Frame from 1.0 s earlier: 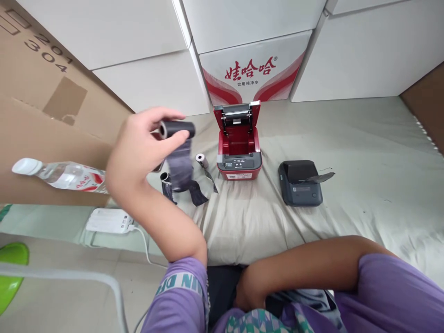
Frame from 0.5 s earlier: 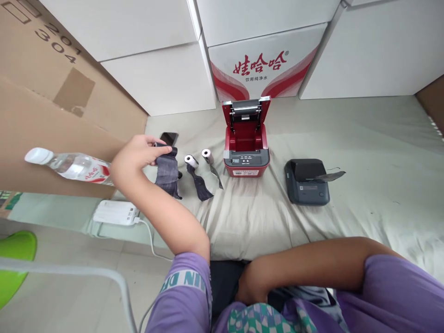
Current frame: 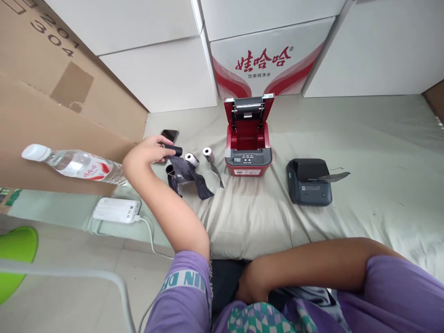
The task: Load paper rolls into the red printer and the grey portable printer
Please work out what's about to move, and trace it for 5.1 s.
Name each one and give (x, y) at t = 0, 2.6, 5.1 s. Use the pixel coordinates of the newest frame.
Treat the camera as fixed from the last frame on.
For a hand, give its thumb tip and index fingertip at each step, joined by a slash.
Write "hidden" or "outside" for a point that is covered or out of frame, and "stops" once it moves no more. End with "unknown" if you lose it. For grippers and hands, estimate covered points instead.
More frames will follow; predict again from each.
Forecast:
white paper roll with dark tail: (191, 160) (192, 160) (210, 116)
right hand: (262, 315)/(255, 305) (236, 305)/(248, 327) (267, 321)/(262, 311)

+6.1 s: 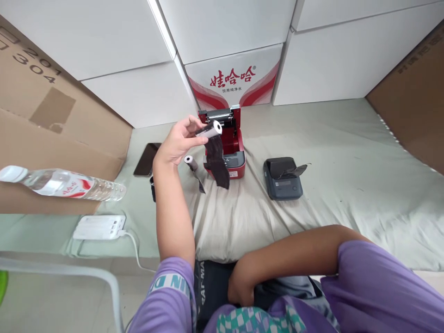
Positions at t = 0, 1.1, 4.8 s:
left hand: (211, 140)/(201, 130) (206, 123)/(212, 125) (261, 192)/(264, 173)

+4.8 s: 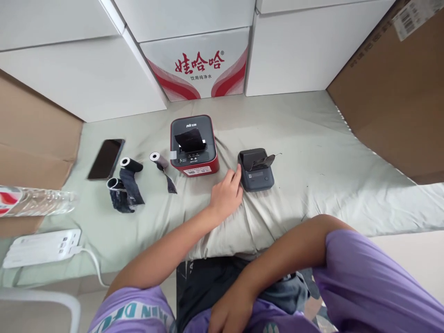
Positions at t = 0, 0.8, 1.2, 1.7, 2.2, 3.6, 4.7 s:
left hand: (236, 185)/(239, 165) (238, 185)/(241, 166) (235, 180)/(242, 166) (235, 177)/(243, 166) (237, 179)/(242, 164) (232, 175)/(240, 162) (232, 175)/(241, 165)

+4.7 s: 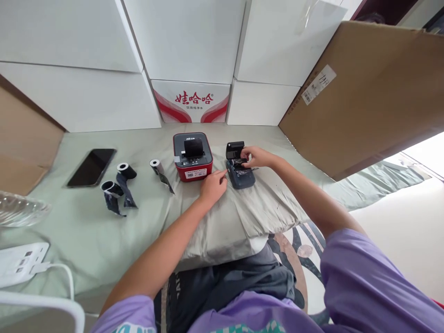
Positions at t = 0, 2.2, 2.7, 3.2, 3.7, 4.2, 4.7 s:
black paper roll with white end: (127, 171) (133, 168) (275, 151) (254, 156) (242, 161) (239, 165) (239, 165)
small paper roll with long dark tail: (240, 163) hidden (152, 188) stops
right hand: (244, 165)/(244, 160) (132, 167)/(126, 162) (275, 145)/(261, 139) (250, 162)/(252, 152) (242, 165)/(240, 157) (247, 160)/(242, 155) (238, 148)/(231, 143)

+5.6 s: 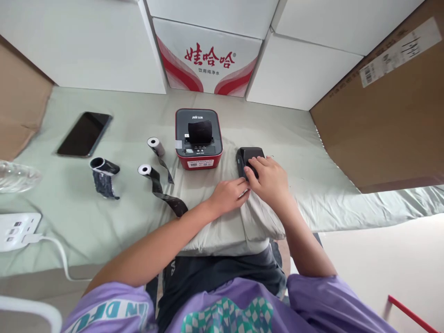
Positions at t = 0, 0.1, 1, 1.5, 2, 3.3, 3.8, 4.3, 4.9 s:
white paper roll with dark tail: hidden hidden hidden (200, 131) (201, 132) hidden hidden (126, 157) (126, 157)
thin black roll with hollow core: (104, 166) (104, 166) (104, 166) (104, 166) (104, 166) (104, 166) (93, 167) (182, 135) (225, 88)
right hand: (246, 168)/(245, 166) (244, 171)/(245, 166) (157, 165)/(168, 158) (171, 157)/(168, 158) (204, 123)/(197, 127) (116, 159)/(112, 153) (95, 165)/(83, 171) (178, 118)/(183, 145) (229, 78)/(225, 53)

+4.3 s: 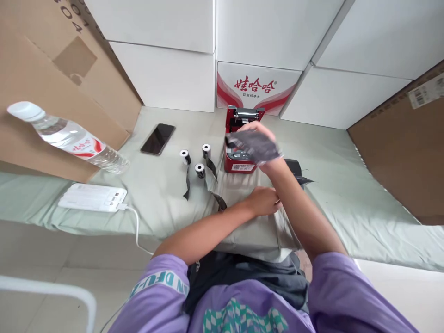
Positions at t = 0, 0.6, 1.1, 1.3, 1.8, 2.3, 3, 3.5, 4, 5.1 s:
thin black roll with hollow core: (239, 141) (282, 108) (243, 138) (242, 141) (240, 148) (242, 150) (244, 146) (249, 143) (249, 143) hidden
left hand: (279, 201)/(280, 202) (282, 200)/(281, 202) (283, 200)/(281, 201) (283, 200)/(281, 201) (284, 202)/(283, 202) (283, 227)/(272, 228) (242, 116)/(245, 109) (239, 118)/(244, 108) (233, 126)/(237, 125) (230, 139)/(225, 129)
right hand: (244, 128)/(237, 149) (292, 101)/(286, 84) (245, 142)/(237, 137) (244, 144)/(238, 138) (237, 141)/(240, 154) (250, 152)/(241, 146) (253, 154)/(239, 150) (275, 140)/(259, 135) (271, 142)/(258, 128) (265, 151)/(255, 146)

